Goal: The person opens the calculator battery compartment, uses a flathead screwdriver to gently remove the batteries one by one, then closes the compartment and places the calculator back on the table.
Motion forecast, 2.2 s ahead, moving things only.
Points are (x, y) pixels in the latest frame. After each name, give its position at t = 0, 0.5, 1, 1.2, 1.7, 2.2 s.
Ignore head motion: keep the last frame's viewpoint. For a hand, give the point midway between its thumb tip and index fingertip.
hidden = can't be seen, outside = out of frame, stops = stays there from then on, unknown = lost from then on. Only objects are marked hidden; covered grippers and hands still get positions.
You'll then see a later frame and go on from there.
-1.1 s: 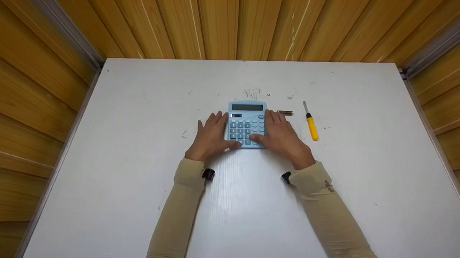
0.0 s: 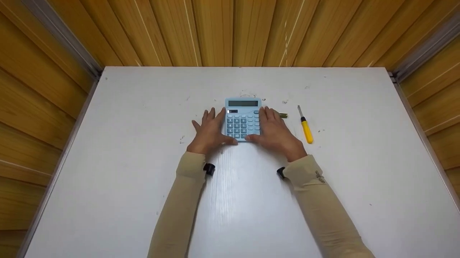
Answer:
black and gold battery: (282, 115) (279, 101) stops

